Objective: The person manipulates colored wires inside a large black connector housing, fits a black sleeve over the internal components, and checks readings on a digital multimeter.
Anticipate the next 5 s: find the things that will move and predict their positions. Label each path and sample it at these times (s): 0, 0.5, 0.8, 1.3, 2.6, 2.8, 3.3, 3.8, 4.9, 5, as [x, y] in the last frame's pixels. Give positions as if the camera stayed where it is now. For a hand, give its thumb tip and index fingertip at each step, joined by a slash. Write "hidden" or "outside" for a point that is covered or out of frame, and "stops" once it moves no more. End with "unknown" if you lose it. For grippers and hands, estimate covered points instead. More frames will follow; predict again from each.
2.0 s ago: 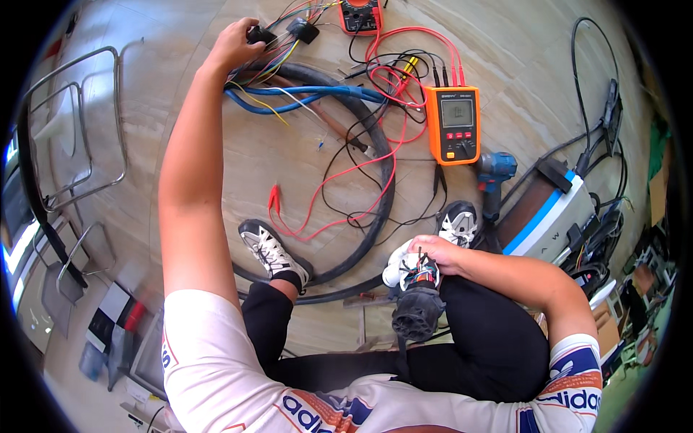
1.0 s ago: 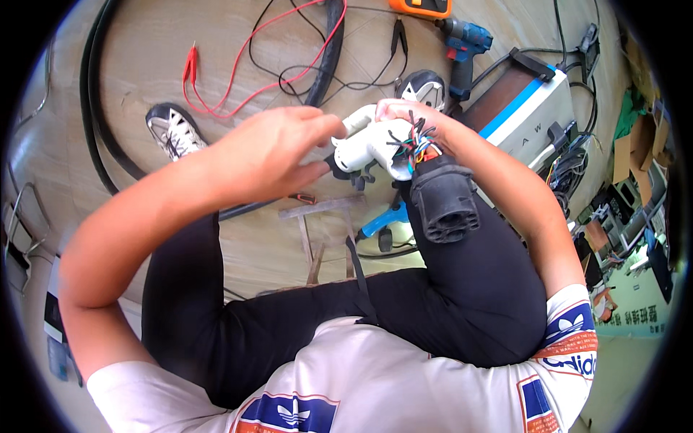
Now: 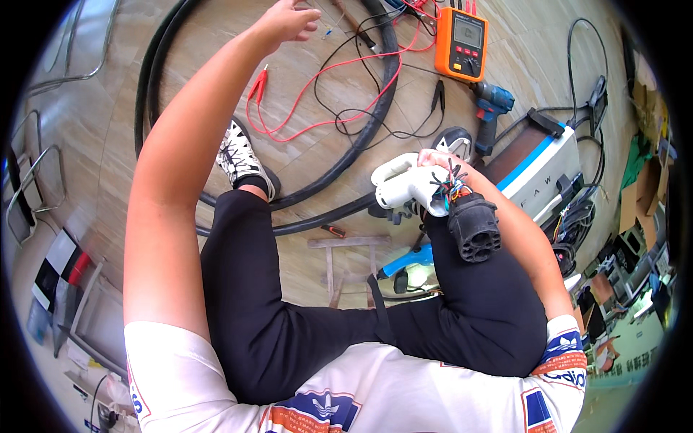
white charging gun with black connector head and colored wires: [431, 193] [426, 191] [430, 195] [432, 205] [427, 231] [423, 232] [411, 242] [378, 231] stops
left hand: [316, 11]/[306, 0] [318, 18]/[315, 4] [245, 33]/[256, 25] [282, 58]/[277, 51] [401, 250]/[422, 245] [392, 255]/[443, 245] [376, 269]/[415, 267] [343, 249]/[375, 257] [351, 275]/[375, 245] [356, 284]/[371, 252]
right hand: [423, 169]/[391, 180] [409, 169]/[388, 182] [421, 167]/[407, 173] [424, 176]/[416, 176] [397, 197]/[391, 197] [388, 198]/[384, 200] [374, 204]/[376, 206] [353, 191]/[349, 194] [358, 197]/[358, 199] [358, 196]/[357, 198]

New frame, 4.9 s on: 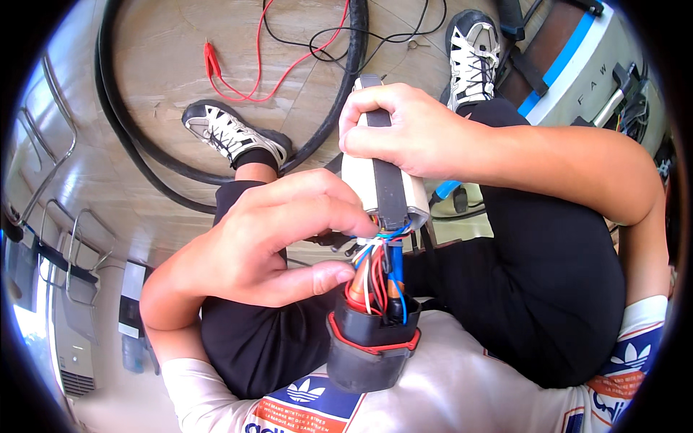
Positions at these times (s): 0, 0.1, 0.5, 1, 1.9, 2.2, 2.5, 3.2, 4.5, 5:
white charging gun with black connector head and colored wires: [384, 200] [387, 199] [389, 213] [400, 212] [438, 151] [450, 165] [458, 155] [462, 170] [320, 106] [124, 256]
left hand: [345, 274]/[368, 228] [353, 285]/[367, 236] [362, 291]/[378, 264] [359, 276]/[355, 264] [375, 190]/[399, 163] [413, 198]/[417, 164] [413, 162]/[414, 145] [433, 209]/[408, 170] [322, 209]/[249, 45] unknown
right hand: [349, 146]/[355, 145] [347, 146]/[352, 145] [343, 163]/[350, 151] [361, 158]/[362, 151] [407, 98]/[393, 96] [410, 94]/[403, 95] [420, 89]/[414, 91] [417, 91]/[412, 95] [339, 32]/[330, 54] [347, 147]/[292, 70]

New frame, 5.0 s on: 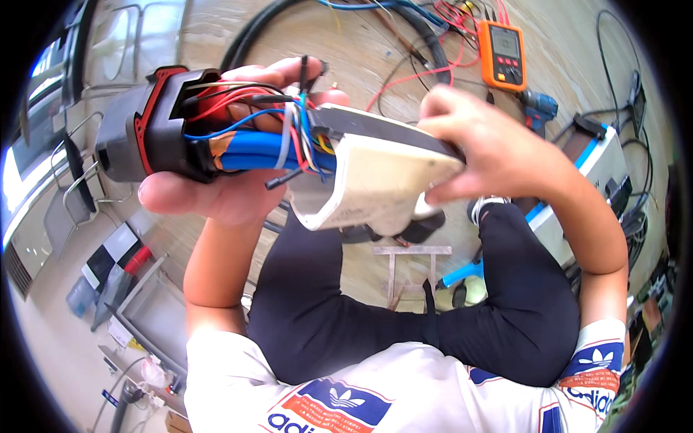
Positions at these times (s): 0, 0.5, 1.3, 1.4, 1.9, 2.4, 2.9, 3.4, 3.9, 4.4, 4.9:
white charging gun with black connector head and colored wires: [346, 162] [378, 163] [380, 192] [382, 192] [387, 211] [390, 202] [394, 201] [390, 209] [394, 205] [428, 189] [419, 201]
left hand: [127, 223]/[264, 65] [260, 250]/[260, 208] [306, 181]/[306, 159] [309, 178]/[308, 158] [318, 210]/[312, 172] [324, 212]/[322, 179] [326, 197]/[348, 199] [323, 211]/[341, 217] [333, 206]/[354, 202] [350, 198]/[346, 167] [340, 211]/[362, 193]
right hand: [433, 186]/[424, 142] [441, 208]/[423, 189] [447, 219]/[444, 200] [453, 219]/[450, 202] [466, 235]/[463, 214] [469, 222]/[467, 204] [472, 222]/[471, 204] [472, 226]/[469, 208] [471, 224]/[468, 207] [488, 214]/[488, 193] [476, 224]/[471, 205]

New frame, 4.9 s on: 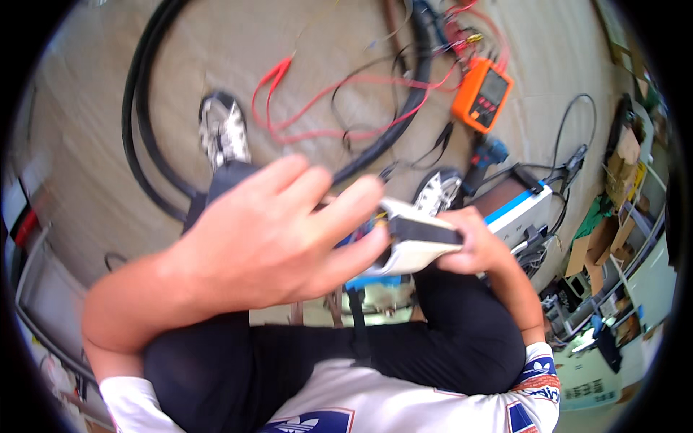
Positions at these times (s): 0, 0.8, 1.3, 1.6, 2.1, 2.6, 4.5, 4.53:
white charging gun with black connector head and colored wires: [403, 236] [392, 235] [391, 232] [388, 236] [382, 257] [385, 244] [396, 252] [396, 251]
left hand: [326, 245]/[369, 231] [338, 235]/[379, 226] [343, 223]/[392, 220] [337, 235]/[382, 226] [331, 268]/[344, 238] [336, 260]/[344, 230] [324, 277]/[339, 206] [320, 277]/[341, 202]
right hand: [438, 260]/[435, 240] [425, 269]/[394, 216] [432, 210]/[394, 220] [431, 212]/[394, 223] [415, 303]/[400, 241] [412, 283]/[402, 232] stops

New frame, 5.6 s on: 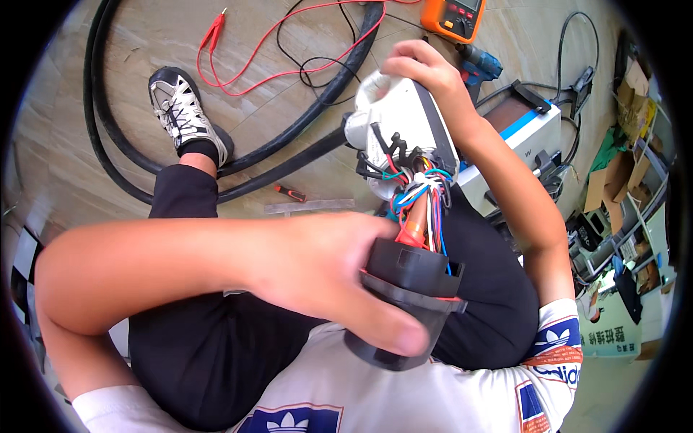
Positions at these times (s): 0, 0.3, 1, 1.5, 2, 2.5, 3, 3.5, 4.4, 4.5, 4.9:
white charging gun with black connector head and colored wires: [414, 162] [437, 113] [446, 80] [462, 71] [465, 70] [492, 73] [494, 81] [492, 83] [488, 113] [489, 121] [485, 133]
left hand: [407, 335]/[422, 266] [530, 222]/[510, 203] [574, 149]/[543, 136] [588, 134]/[550, 95] [555, 122]/[537, 98] [488, 80]/[482, 67] [486, 74]/[492, 62] [481, 65]/[476, 57] [475, 76]/[474, 78] [481, 89]/[476, 89] [477, 109]/[474, 104]
right hand: [398, 86]/[387, 68] [399, 66]/[394, 40] [403, 87]/[406, 49] [473, 137]/[490, 72] [536, 153]/[564, 77] [542, 143]/[562, 80] [536, 138]/[561, 80] [530, 143]/[558, 83] [518, 187]/[546, 132] [516, 190]/[546, 140] [508, 192]/[540, 146]

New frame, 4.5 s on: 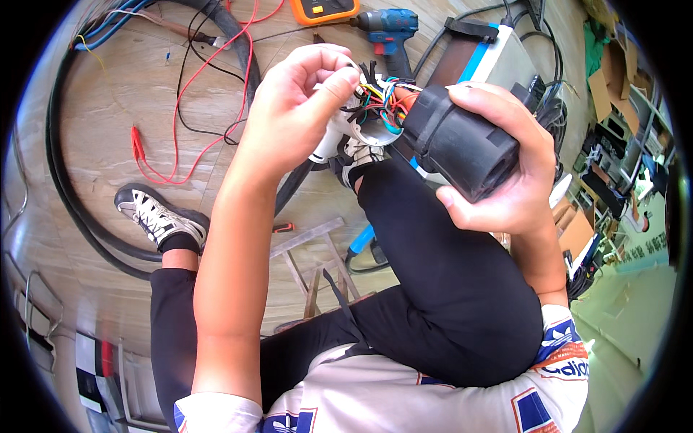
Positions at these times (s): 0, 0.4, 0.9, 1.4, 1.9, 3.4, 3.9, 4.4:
white charging gun with black connector head and colored wires: [374, 111] [391, 120] [404, 126] [355, 143] [352, 145] [394, 149] [395, 149] [404, 153]
thin metal rod: [288, 31] [288, 31] [288, 31] [288, 31] [288, 31] [320, 26] [313, 55] [389, 142]
left hand: [354, 74]/[355, 74] [379, 91]/[377, 86] [394, 103]/[386, 97] [423, 146]/[416, 136] [425, 147]/[416, 139] [311, 44]/[311, 36] [295, 44]/[296, 47] [384, 154]/[386, 144]
right hand: [451, 181]/[457, 95] [451, 181]/[460, 105] [488, 180]/[457, 118] [461, 127]/[471, 162] [440, 114]/[416, 98] [438, 134]/[439, 130] [438, 133]/[438, 131] [436, 122]/[436, 134]

